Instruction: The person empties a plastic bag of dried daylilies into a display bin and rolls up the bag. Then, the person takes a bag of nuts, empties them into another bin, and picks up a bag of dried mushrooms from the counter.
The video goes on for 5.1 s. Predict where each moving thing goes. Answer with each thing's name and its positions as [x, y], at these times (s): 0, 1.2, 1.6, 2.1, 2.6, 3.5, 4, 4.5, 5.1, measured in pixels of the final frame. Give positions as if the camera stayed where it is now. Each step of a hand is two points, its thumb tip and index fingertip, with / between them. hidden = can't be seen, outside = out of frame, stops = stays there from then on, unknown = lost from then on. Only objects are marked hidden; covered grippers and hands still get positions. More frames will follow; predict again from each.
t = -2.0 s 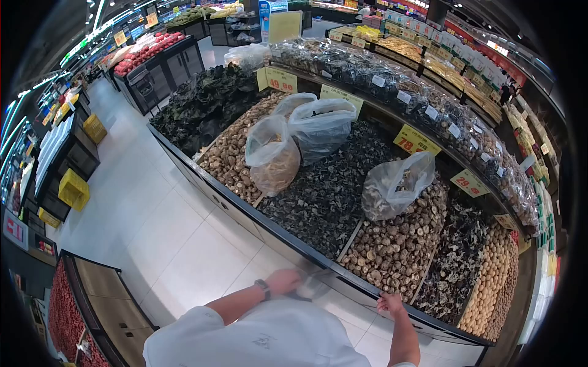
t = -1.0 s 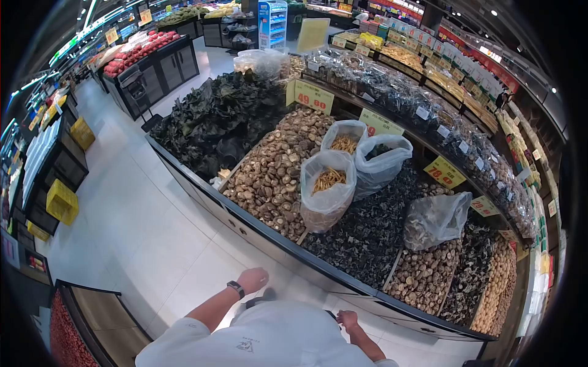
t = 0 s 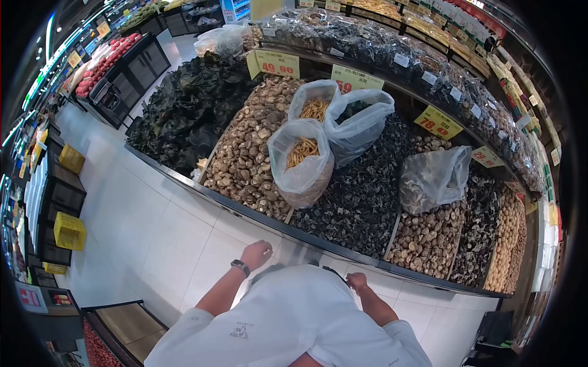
clear plastic bag: [301, 163] [303, 162] [304, 164] [301, 167] [291, 164] [252, 218] [188, 227] [149, 237] [126, 204]
batch of golden dried daylilies: [302, 169] [305, 173] [307, 174] [306, 172] [294, 177] [257, 230] [199, 238] [159, 242] [135, 207]
left hand: [271, 252]/[270, 250] [301, 174]/[290, 157] [291, 161]/[290, 152] [280, 151]/[283, 144] [261, 150]/[268, 143] [206, 199]/[216, 191] [149, 211]/[154, 210] [113, 234]/[116, 232] [95, 202]/[99, 201]
right hand: [348, 276]/[347, 280] [354, 287]/[352, 286] [354, 287]/[352, 286] [355, 285]/[353, 286] [353, 286]/[352, 284] [310, 257]/[313, 257] [209, 219]/[201, 223] [170, 221]/[171, 231] [150, 186]/[150, 199]

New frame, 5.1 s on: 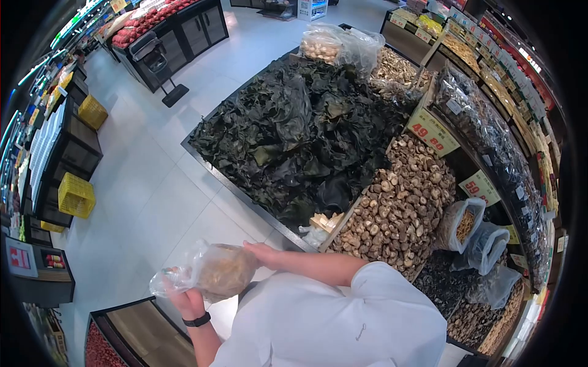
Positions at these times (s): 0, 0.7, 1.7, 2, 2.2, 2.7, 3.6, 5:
clear plastic bag: [213, 272] [158, 220] [118, 148] [128, 122] [141, 109] [162, 77] [223, 33] [287, 7]
batch of golden dried daylilies: [225, 272] [167, 222] [123, 150] [134, 122] [146, 111] [164, 79] [223, 35] [287, 8]
left hand: [163, 275]/[170, 273] [120, 217]/[125, 216] [95, 144]/[99, 143] [106, 116]/[110, 115] [122, 99]/[126, 99] [151, 61]/[154, 62] [215, 17]/[219, 18] outside
right hand: [245, 242]/[240, 254] [191, 201]/[187, 211] [141, 142]/[141, 151] [153, 115]/[149, 120] [164, 107]/[160, 112] [183, 83]/[178, 86] [237, 45]/[232, 45] [293, 18]/[290, 19]

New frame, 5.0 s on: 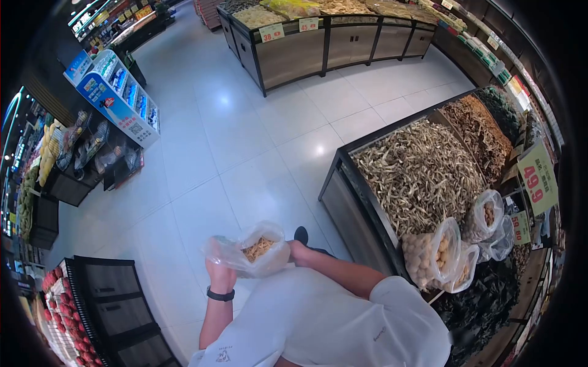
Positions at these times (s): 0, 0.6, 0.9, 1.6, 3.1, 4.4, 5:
clear plastic bag: [255, 251] [264, 160] [273, 119] [309, 74] [400, 43] [464, 70] [477, 80]
batch of golden dried daylilies: [261, 252] [270, 161] [278, 121] [312, 76] [398, 44] [460, 66] [472, 75]
left hand: [212, 241]/[221, 240] [233, 124]/[239, 126] [250, 89]/[254, 90] [304, 47]/[306, 50] [405, 27]/[406, 30] [475, 65]/[477, 68] [490, 82]/[491, 86]
right hand: [278, 242]/[272, 248] [281, 170]/[274, 174] [287, 132]/[282, 134] [314, 87]/[310, 89] [396, 54]/[394, 56] [457, 73]/[455, 74] [464, 76]/[465, 78]

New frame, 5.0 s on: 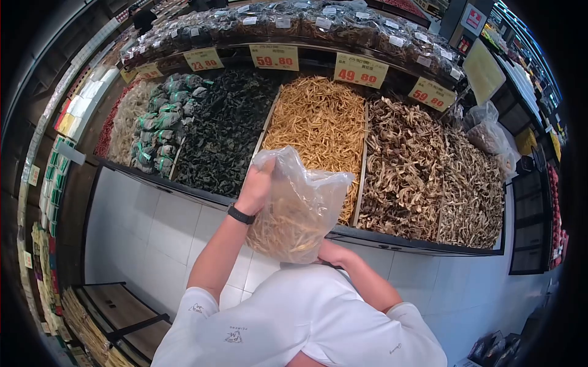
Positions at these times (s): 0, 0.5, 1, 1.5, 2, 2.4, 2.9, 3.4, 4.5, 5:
clear plastic bag: [297, 207] [307, 148] [311, 144] [311, 140] [313, 141] [314, 135] [313, 99] [315, 98] [322, 93] [316, 71]
batch of golden dried daylilies: [288, 228] [303, 161] [307, 153] [307, 149] [312, 147] [312, 141] [313, 110] [316, 110] [318, 111] [314, 100]
left hand: [273, 157]/[280, 153] [295, 114]/[298, 119] [269, 155]/[269, 155] [282, 177]/[280, 178] [282, 167]/[283, 171] [277, 152]/[277, 157] [286, 70]/[288, 78] [289, 82]/[288, 86] [308, 77]/[311, 76] [296, 60]/[298, 57]
right hand: [302, 246]/[294, 240] [313, 189]/[316, 192] [326, 177]/[325, 185] [332, 158]/[327, 168] [329, 165]/[333, 176] [335, 152]/[335, 164] [354, 84]/[357, 103] [361, 76]/[361, 93] [330, 100]/[335, 92] [336, 69]/[341, 69]

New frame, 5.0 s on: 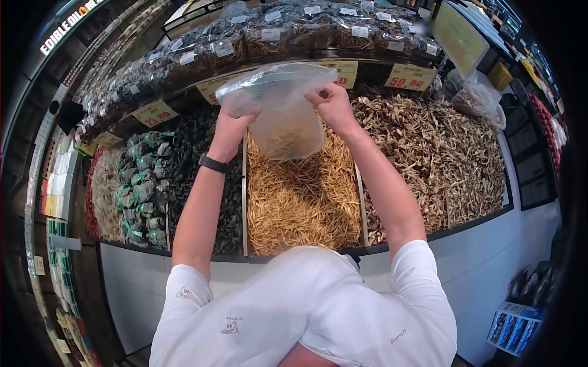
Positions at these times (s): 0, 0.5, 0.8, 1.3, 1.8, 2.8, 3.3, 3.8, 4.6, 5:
clear plastic bag: [281, 108] [195, 159] [196, 187] [204, 197] [209, 201] [215, 203] [217, 202] [220, 200] stops
left hand: [254, 105]/[255, 99] [156, 182]/[157, 175] [163, 214]/[165, 205] [166, 220]/[168, 211] [168, 221]/[170, 208] [173, 222]/[176, 208] [178, 221]/[181, 206] [176, 217]/[182, 204] stops
right hand: [305, 98]/[310, 93] [293, 153]/[295, 124] [282, 162]/[279, 135] [295, 126]/[295, 111] [294, 152]/[291, 126] [285, 167]/[277, 150] [313, 160]/[310, 149] [321, 146]/[326, 139] [324, 137]/[337, 135] [328, 147]/[335, 137]

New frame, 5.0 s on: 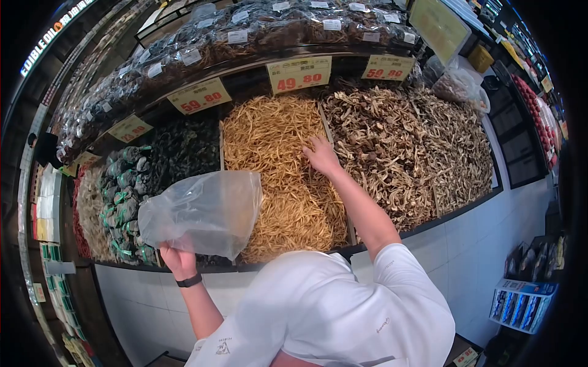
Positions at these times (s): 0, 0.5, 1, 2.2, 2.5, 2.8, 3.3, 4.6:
clear plastic bag: [203, 214] [198, 224] [195, 237] [188, 243] [191, 238] [192, 238] [194, 247] [308, 311]
left hand: [162, 234]/[166, 221] [160, 247]/[161, 233] [160, 262]/[161, 249] [156, 269]/[155, 256] [156, 260]/[156, 248] [156, 259]/[158, 247] [183, 245]/[192, 235] [314, 315]/[315, 300]
right hand: [305, 148]/[313, 137] [295, 168]/[300, 146] [279, 158]/[276, 153] [270, 135]/[270, 126] [264, 126]/[266, 109] [245, 185]/[246, 152] [215, 275]/[199, 250] [300, 319]/[303, 303]

